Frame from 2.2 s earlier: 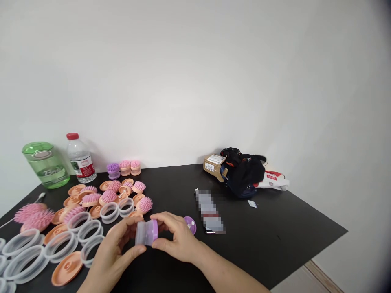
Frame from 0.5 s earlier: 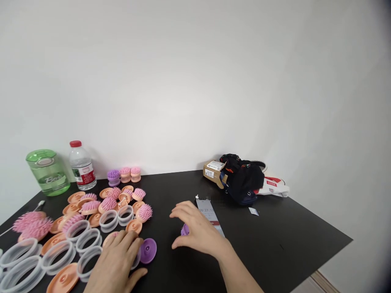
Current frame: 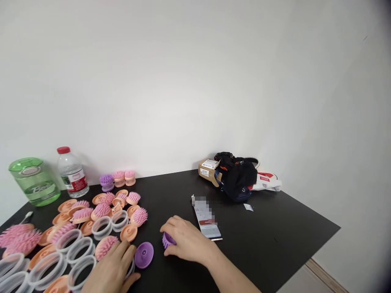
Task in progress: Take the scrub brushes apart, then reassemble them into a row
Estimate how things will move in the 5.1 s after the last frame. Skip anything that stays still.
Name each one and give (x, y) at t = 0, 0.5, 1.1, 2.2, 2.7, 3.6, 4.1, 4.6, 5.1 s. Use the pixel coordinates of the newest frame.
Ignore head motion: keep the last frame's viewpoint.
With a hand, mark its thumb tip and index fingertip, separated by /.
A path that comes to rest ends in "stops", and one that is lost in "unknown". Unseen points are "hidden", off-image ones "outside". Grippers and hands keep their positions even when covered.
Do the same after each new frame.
clear plastic ring: (128, 267) (126, 268) hidden hidden (113, 267) hidden hidden hidden hidden
purple round lid: (144, 255) (144, 255) (135, 261) hidden hidden (118, 280) (118, 280) hidden hidden
purple brush head: (169, 239) (159, 249) (147, 247) (136, 240) stops
pink brush head: (129, 174) (129, 174) (129, 174) (129, 174) (130, 178) (149, 221) (147, 248) (148, 255) (148, 263)
clear plastic ring: (130, 180) (130, 180) (130, 180) (130, 180) (129, 183) (141, 233) (130, 256) (132, 264) (129, 271)
orange round lid: (130, 183) (130, 183) (130, 183) (130, 183) (128, 186) (136, 241) (124, 261) (123, 269) (121, 277)
left hand: (133, 266)/(137, 253) (135, 279)/(138, 251) (136, 279)/(133, 261) (139, 261)/(134, 247) unknown
right hand: (163, 259)/(160, 236) (160, 266)/(145, 233) (158, 249)/(145, 229) (137, 245)/(126, 235) (128, 183)/(131, 175) (138, 229)/(144, 215) (140, 269)/(143, 234) outside/(141, 244) outside/(136, 251)

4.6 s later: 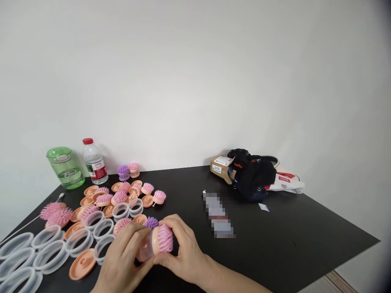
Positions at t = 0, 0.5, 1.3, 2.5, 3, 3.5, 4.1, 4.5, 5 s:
pink brush head: (163, 239) (163, 246) (162, 236) (163, 235) (163, 233) (164, 234) (173, 222) (174, 218) (172, 214)
clear plastic ring: (148, 245) (146, 251) (148, 241) (150, 239) (150, 239) (150, 239) (150, 235) (143, 230) (146, 239)
orange round lid: (141, 248) (139, 255) (140, 245) (142, 243) (142, 243) (143, 243) (141, 241) (143, 232) (158, 236)
left hand: (157, 251)/(152, 232) (160, 256)/(153, 236) (153, 246)/(146, 232) (152, 243)/(148, 230) (152, 243)/(148, 228) (153, 244)/(147, 228) (149, 239)/(148, 220) (143, 235)/(142, 217) (154, 252)/(145, 225)
right hand: (155, 270)/(158, 228) (155, 272)/(154, 233) (152, 266)/(155, 223) (150, 260)/(155, 222) (151, 254)/(155, 226) (149, 262)/(156, 219) (166, 232)/(168, 208) (171, 229)/(168, 209) (158, 263)/(153, 223)

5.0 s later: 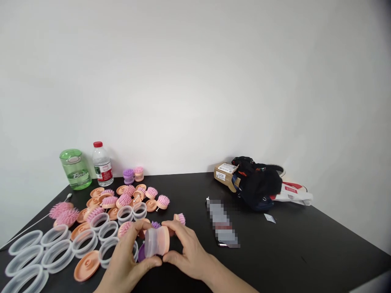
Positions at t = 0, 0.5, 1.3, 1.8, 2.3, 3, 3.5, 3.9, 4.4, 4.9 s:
purple brush head: (155, 225) (155, 225) (155, 225) (151, 220) (149, 215) stops
pink brush head: (179, 219) (179, 219) (179, 219) (170, 209) (163, 209) stops
clear plastic ring: (152, 242) (152, 248) (165, 280) (163, 248) (158, 240) (153, 236) (153, 237) (150, 237) (151, 245) hidden
orange round lid: (163, 240) (164, 248) (188, 227) (180, 220) (166, 224) stops
pink brush head: (139, 171) (139, 171) (139, 171) (139, 171) (139, 171) (139, 171) (136, 172) (144, 176) (166, 219) (170, 230)
clear plastic ring: (139, 176) (139, 176) (139, 176) (139, 176) (139, 176) (139, 176) (137, 177) (144, 180) (160, 225) (158, 238)
orange round lid: (139, 179) (139, 179) (139, 179) (139, 179) (139, 179) (139, 179) (137, 181) (143, 183) (155, 231) (153, 245)
left hand: (159, 256)/(151, 228) (159, 258)/(153, 231) outside/(174, 264) (159, 255)/(169, 237) (152, 243)/(162, 228) (160, 247)/(164, 238) (167, 241)/(166, 246) (164, 242)/(165, 247) (150, 242)/(153, 220) (161, 250)/(158, 233)
right hand: (163, 267)/(159, 227) (157, 273)/(160, 238) (189, 234)/(188, 228) (183, 231)/(175, 205) (178, 231)/(167, 212) (167, 210)/(162, 198) (133, 176)/(133, 170) (139, 175)/(141, 170) (162, 221)/(163, 207) (160, 244)/(163, 226)

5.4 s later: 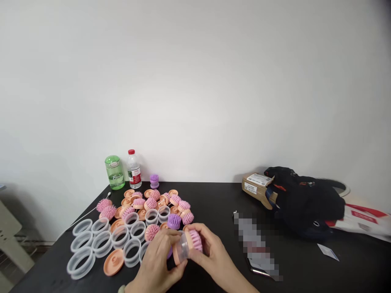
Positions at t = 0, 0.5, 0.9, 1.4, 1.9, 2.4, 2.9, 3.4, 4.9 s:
pink brush head: (194, 241) (192, 243) (196, 252) (214, 223) (200, 224) stops
clear plastic ring: (183, 247) (181, 248) (182, 255) (175, 250) (173, 243) (178, 251) (177, 253) (183, 257) hidden
orange round lid: (177, 253) (174, 253) (174, 257) (167, 266) (180, 250) (189, 253) (211, 222) (207, 245) (203, 242)
purple brush head: (154, 178) (154, 178) (154, 178) (154, 178) (154, 178) (154, 178) (154, 178) (154, 178) (167, 176)
clear plastic ring: (155, 183) (155, 183) (155, 183) (155, 183) (155, 183) (155, 183) (155, 183) (155, 183) (163, 180)
left hand: (178, 255)/(180, 240) (178, 257)/(180, 243) (182, 263)/(178, 248) (163, 249)/(177, 228) (176, 254)/(178, 228) (189, 276)/(180, 242) (183, 262)/(181, 243) (175, 263)/(193, 249) (197, 249)/(197, 250)
right hand: (187, 252)/(186, 230) (187, 262)/(185, 224) (189, 270)/(186, 243) (208, 232)/(207, 216) (200, 230)/(200, 216) (187, 264)/(180, 240) (208, 231)/(209, 219) (211, 255)/(214, 247) (162, 178)/(164, 171)

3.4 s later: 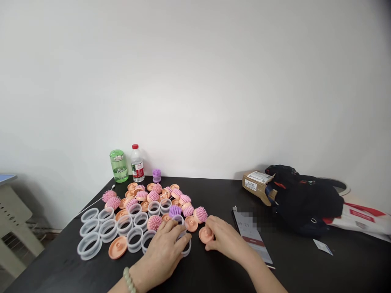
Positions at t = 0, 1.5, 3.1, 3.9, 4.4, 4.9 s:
purple brush head: (156, 173) (168, 170) (192, 238) (194, 238) (195, 241) (214, 228)
clear plastic ring: (156, 177) (163, 174) (180, 240) (182, 240) (182, 244) (176, 230)
purple round lid: (156, 181) (160, 176) (173, 243) (176, 245) (176, 248) (174, 245)
left hand: (176, 250)/(193, 237) (196, 239)/(196, 239) (183, 245)/(181, 235) (181, 246)/(183, 239) (185, 254)/(184, 235) (171, 232)/(178, 213)
right hand: (209, 244)/(212, 237) (164, 172)/(166, 166) (184, 257)/(184, 224) unknown

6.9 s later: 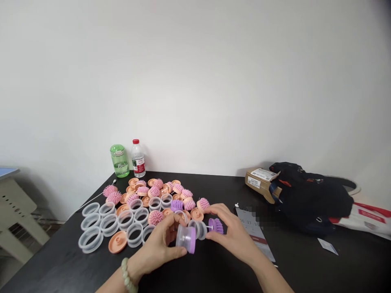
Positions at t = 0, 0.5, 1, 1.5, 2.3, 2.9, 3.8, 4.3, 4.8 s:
clear plastic ring: (148, 235) (148, 235) (148, 235) (148, 235) (148, 235) (149, 239) (155, 207) stops
purple round lid: (167, 232) (167, 232) (167, 232) (167, 232) (167, 232) (166, 231) (169, 207) stops
pink brush head: (189, 203) (189, 203) (189, 203) (189, 203) (189, 203) (189, 203) (189, 203) (190, 192) (187, 190)
orange round lid: (197, 214) (197, 214) (197, 214) (197, 214) (197, 214) (197, 214) (197, 214) (188, 214) (182, 213)
pink brush head: (203, 204) (203, 204) (203, 204) (203, 204) (203, 204) (203, 204) (203, 204) (195, 202) (193, 201)
clear plastic ring: (199, 230) (181, 245) (165, 258) (151, 269) (173, 253) (170, 246) (168, 216) stops
purple brush head: (215, 226) (217, 230) (217, 230) (217, 230) (217, 230) (217, 230) (215, 229) (196, 212) (194, 213)
clear plastic ring: (184, 237) (185, 241) (173, 250) (119, 292) (148, 269) (151, 264) (152, 223) stops
purple round lid: (192, 239) (195, 241) (207, 224) (189, 254) hidden hidden (197, 252) (184, 228) (179, 227)
left hand: (191, 254)/(187, 231) (193, 256)/(187, 234) (173, 256)/(175, 237) outside/(138, 277) outside/(154, 250) (150, 286)/(145, 224) (183, 271)/(194, 241) (180, 235)/(196, 221) (85, 212)/(89, 200)
right hand: (203, 234)/(202, 215) (189, 256)/(188, 231) (207, 234)/(210, 220) (185, 273)/(178, 261) (175, 245)/(174, 243) (156, 287)/(151, 225) (209, 248)/(203, 202) (189, 227)/(189, 192) (193, 222)/(191, 195)

